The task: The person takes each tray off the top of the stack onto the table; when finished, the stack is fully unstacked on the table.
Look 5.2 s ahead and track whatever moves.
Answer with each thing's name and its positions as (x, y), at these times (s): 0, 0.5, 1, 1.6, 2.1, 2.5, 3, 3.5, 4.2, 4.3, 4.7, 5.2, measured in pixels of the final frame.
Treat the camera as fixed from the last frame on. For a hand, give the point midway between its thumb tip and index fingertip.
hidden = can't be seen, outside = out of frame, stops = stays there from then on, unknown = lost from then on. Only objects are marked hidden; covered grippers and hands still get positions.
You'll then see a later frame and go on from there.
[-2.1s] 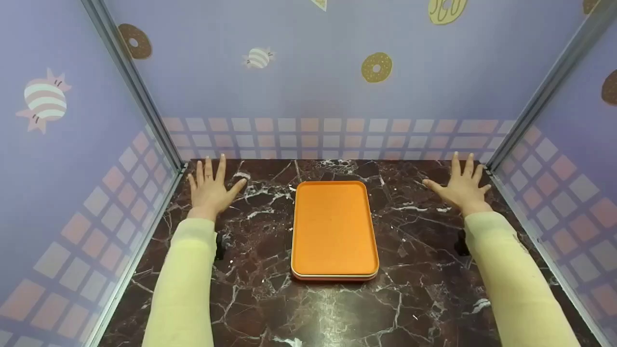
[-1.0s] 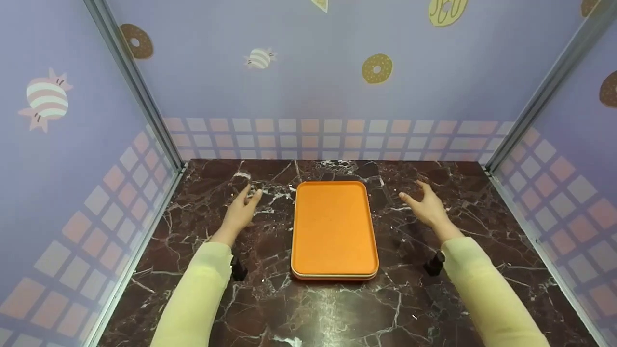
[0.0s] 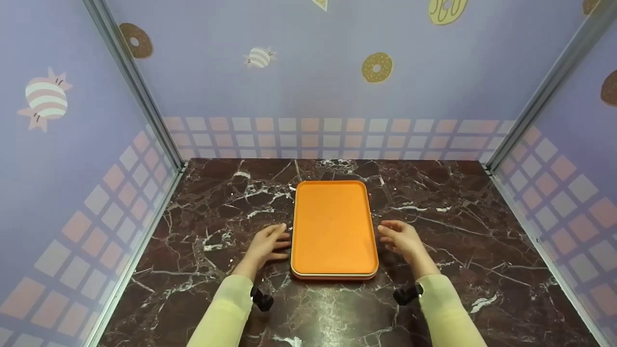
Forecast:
orange plastic tray: (334, 227) (334, 227) (334, 227) (340, 226) (353, 226) (365, 226) (386, 222) (406, 221) (416, 229) (414, 230) stops
left hand: (282, 221) (291, 231) (292, 236) stops
right hand: (376, 221) (368, 235) (369, 238) (377, 234) (387, 236) (400, 236) (420, 235) (441, 233) (448, 238) (448, 238) (444, 239) (443, 242)

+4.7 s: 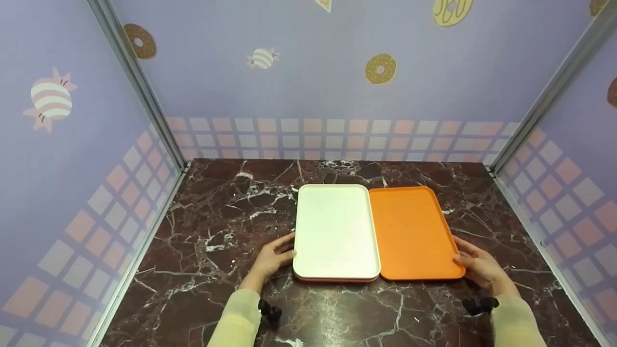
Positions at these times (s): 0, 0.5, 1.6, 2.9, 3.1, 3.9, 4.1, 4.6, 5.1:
white plastic tray: (335, 231) (335, 231) (335, 231) (335, 231) (335, 231) (341, 232) (343, 232) (353, 237) (354, 238)
right hand: (447, 242) (446, 244) (448, 246) (385, 242) (375, 247) (382, 248) (385, 246) (401, 243) (395, 256)

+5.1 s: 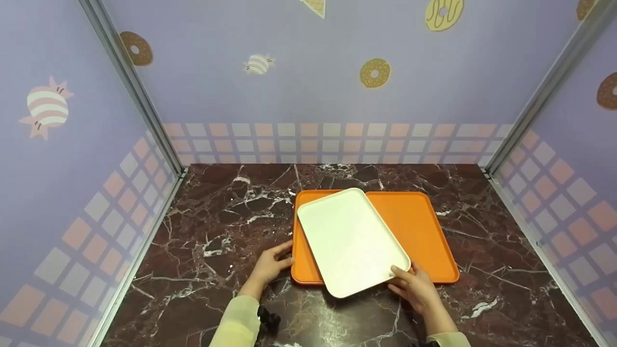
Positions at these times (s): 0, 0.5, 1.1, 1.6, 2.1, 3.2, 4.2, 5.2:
white plastic tray: (351, 241) (352, 240) (362, 236) (388, 225) (428, 214) (487, 225) (483, 232) (481, 233)
right hand: (392, 258) (396, 260) (407, 255) (433, 249) (471, 246) (528, 256) (525, 262) (525, 266)

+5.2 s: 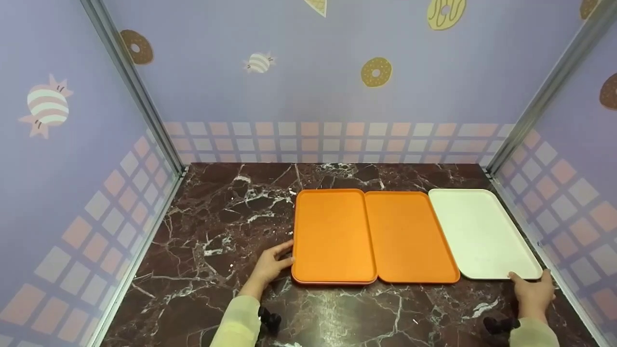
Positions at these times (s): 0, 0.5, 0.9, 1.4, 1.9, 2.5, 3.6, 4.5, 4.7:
right hand: (527, 266) (522, 263) (500, 243) (452, 229) (410, 227) (376, 231) (369, 236) stops

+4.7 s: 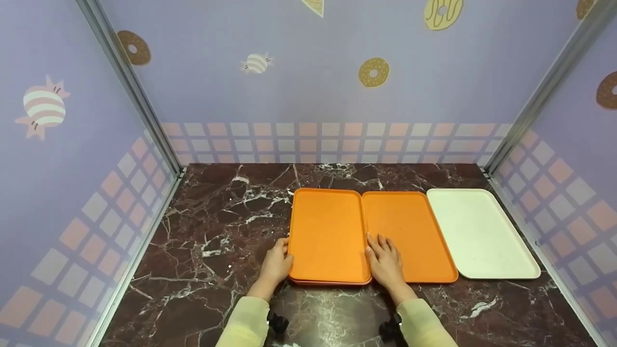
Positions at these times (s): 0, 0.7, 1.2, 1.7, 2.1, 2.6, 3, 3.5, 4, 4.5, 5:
orange plastic tray: (329, 234) (320, 233) (316, 233) (308, 232) (305, 232) (290, 229) (266, 224) (245, 229) (250, 234) stops
left hand: (287, 241) (276, 247) (278, 259) (265, 254) (263, 255) (248, 255) (225, 256) (201, 259) (203, 260) (208, 264) (208, 267)

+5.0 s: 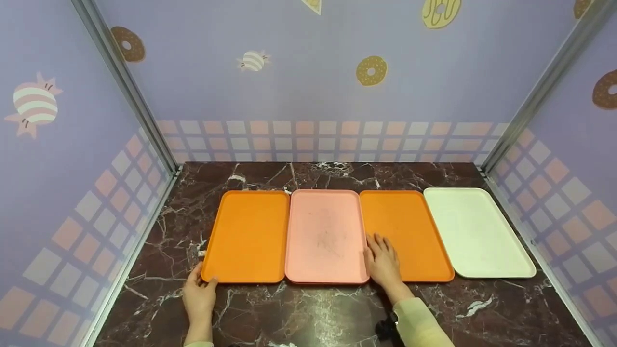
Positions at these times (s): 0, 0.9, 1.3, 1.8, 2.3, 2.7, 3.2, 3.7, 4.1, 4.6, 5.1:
pink plastic tray: (326, 235) (326, 235) (326, 235) (326, 235) (326, 235) (326, 235) (324, 234) (303, 238) (297, 239) stops
left hand: (204, 266) (204, 260) (220, 252) (258, 247) (279, 251) (285, 257) (281, 252) (251, 246) (244, 256) (253, 260) (252, 257)

